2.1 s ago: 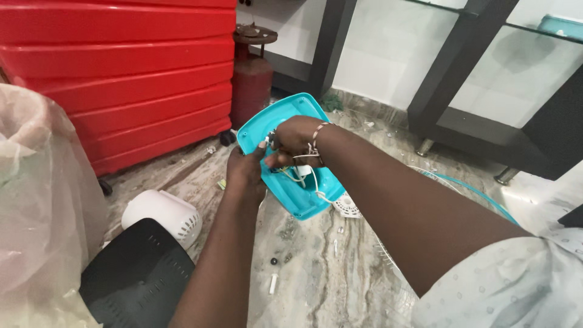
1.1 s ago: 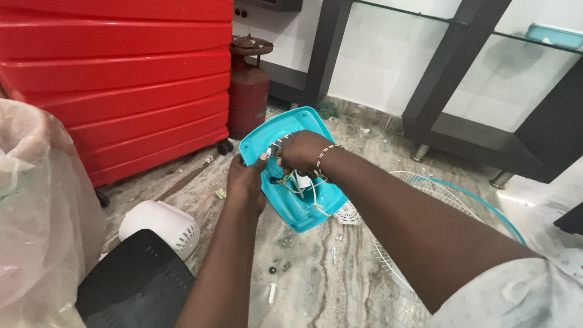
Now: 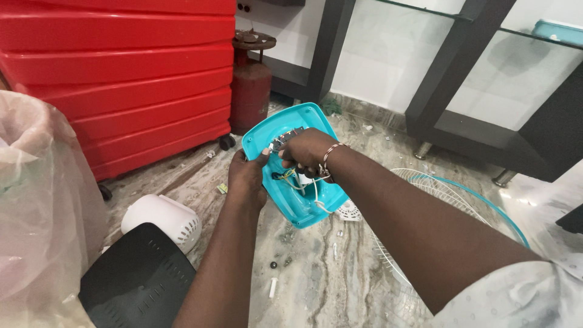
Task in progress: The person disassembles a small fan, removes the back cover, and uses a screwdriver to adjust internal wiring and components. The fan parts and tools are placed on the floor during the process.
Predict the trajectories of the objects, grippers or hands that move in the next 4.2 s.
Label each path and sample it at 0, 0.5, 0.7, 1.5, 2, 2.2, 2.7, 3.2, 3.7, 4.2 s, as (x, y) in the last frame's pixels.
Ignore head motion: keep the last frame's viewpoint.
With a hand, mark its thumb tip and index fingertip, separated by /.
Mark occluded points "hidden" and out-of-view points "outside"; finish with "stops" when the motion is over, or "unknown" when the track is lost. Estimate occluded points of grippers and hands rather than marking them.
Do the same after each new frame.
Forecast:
right hand: (281, 153)/(276, 156) (284, 151)/(283, 151) (286, 152)/(288, 160) (286, 155)/(288, 156) (279, 157)/(272, 161) (284, 155)/(282, 156) (283, 157)/(287, 154) (284, 157)/(275, 157) (280, 150)/(284, 169) (276, 165)/(285, 165)

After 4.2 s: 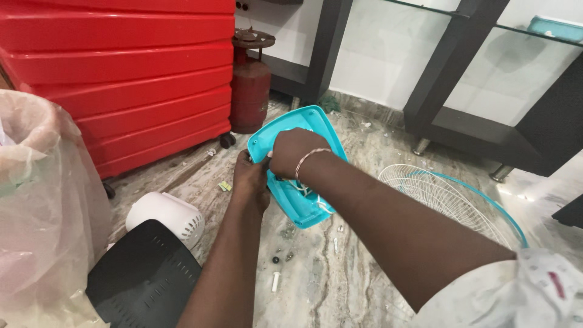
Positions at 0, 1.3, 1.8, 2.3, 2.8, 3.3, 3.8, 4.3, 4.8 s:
teal plastic fan base: (299, 167) (298, 171) (299, 171) (305, 169) (296, 170) (282, 168) (280, 177) (280, 179) (285, 177)
yellow-handled screwdriver: hidden hidden (302, 167) (293, 160) (282, 152) (330, 162) (333, 174) (332, 181) (274, 182)
left hand: (270, 150)/(260, 144) (272, 155)/(261, 150) (273, 156)/(262, 149) (276, 160)/(263, 149) (269, 153)/(261, 146) (252, 154)/(249, 143) (252, 162)/(246, 157) (255, 166)/(246, 161) (258, 164)/(250, 159)
right hand: (276, 161)/(285, 161) (278, 161)/(277, 158) (283, 155)/(275, 160) (284, 159)/(286, 158) (286, 159)/(281, 153) (316, 164)/(324, 158) (319, 172)/(320, 170) (325, 178)/(324, 168) (270, 174)/(272, 176)

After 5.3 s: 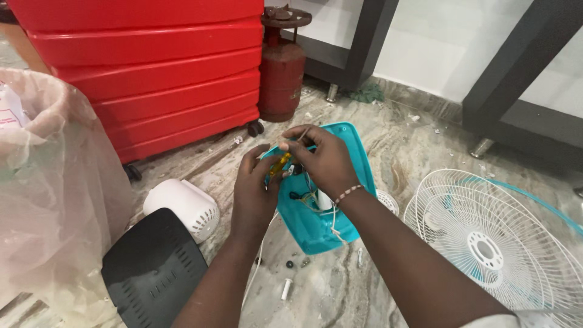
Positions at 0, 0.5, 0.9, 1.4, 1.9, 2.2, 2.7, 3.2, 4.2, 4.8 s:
teal plastic fan base: (321, 188) (303, 192) (292, 188) (292, 185) (293, 185) (293, 188) stops
yellow-handled screwdriver: (287, 156) (275, 147) (230, 157) (247, 174) (246, 175) (246, 176) (247, 180) (249, 179) (252, 177) (244, 176)
left hand: (283, 173)/(280, 155) (268, 166)/(261, 157) (231, 182)/(224, 154) (244, 191)/(240, 174) (244, 191)/(241, 174) (244, 194)/(242, 176) (245, 195)/(243, 179) (251, 184)/(242, 188) (249, 168)/(238, 186) (242, 182)/(234, 182)
right hand: (280, 144)/(283, 135) (318, 137)/(318, 128) (311, 133)/(316, 129) (310, 127)/(317, 123) (311, 129)/(319, 125) (310, 131)/(317, 128) (309, 131)/(318, 129) (308, 135)/(316, 133) (307, 138)/(316, 138) (310, 135)/(317, 133)

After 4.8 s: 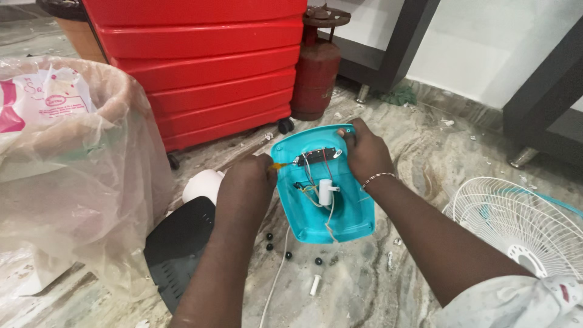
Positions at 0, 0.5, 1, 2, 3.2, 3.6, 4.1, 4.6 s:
teal plastic fan base: (323, 184) (324, 184) (323, 186) (323, 192) (326, 194) (325, 198) stops
yellow-handled screwdriver: (278, 166) (276, 171) (279, 168) (307, 169) (304, 178) (305, 181) (310, 200) (302, 187)
left hand: (275, 171)/(268, 172) (282, 176)/(263, 163) (279, 169)/(263, 177) (293, 178)/(288, 173) (295, 187)/(288, 178) (302, 190)/(290, 186) (300, 203)/(290, 185) (297, 197)/(289, 194)
right hand: (342, 131)/(349, 129) (341, 132)/(347, 130) (340, 132)/(347, 131) (335, 139)/(343, 136) (337, 142)/(345, 139) (339, 147)/(342, 143) (339, 150)/(345, 148) (343, 153)/(348, 149)

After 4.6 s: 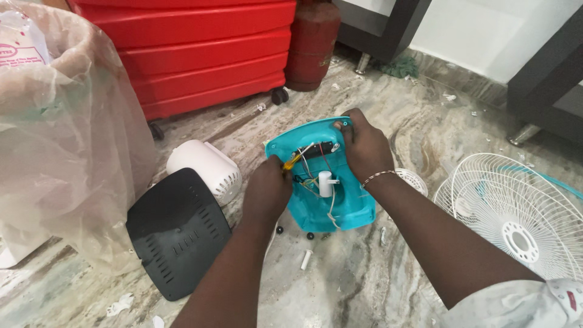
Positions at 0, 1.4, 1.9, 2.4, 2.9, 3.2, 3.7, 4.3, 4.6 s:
teal plastic fan base: (322, 175) (326, 190) (312, 186) (307, 187) stops
yellow-handled screwdriver: (294, 160) (298, 201) (306, 178) (295, 174) (296, 173) (298, 171) (296, 169) (297, 170) hidden
left hand: (288, 171)/(280, 167) (295, 211)/(290, 204) (307, 190)/(301, 175) (295, 184)/(286, 188) (294, 184)/(286, 186) (291, 185)/(288, 178) (285, 185)/(287, 173) (284, 182)/(287, 171) (285, 182)/(291, 168)
right hand: (340, 123)/(345, 119) (341, 160)/(358, 136) (343, 195)/(359, 168) (354, 198)/(347, 164) (351, 197)/(347, 164) (352, 198)/(347, 163) (349, 196)/(346, 165) (341, 191)/(344, 164) (312, 149)/(313, 125)

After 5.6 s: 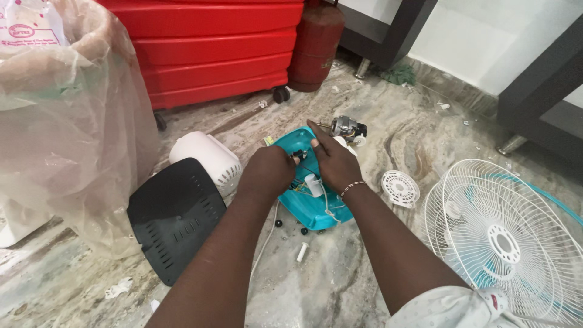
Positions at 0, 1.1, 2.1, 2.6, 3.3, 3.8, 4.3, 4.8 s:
left hand: (296, 161)/(286, 168) (297, 165)/(290, 165) (291, 163)/(292, 164) (288, 163)/(291, 172) (294, 163)/(292, 171) (295, 168)/(283, 162) (291, 164)/(292, 157) (293, 156)/(292, 161)

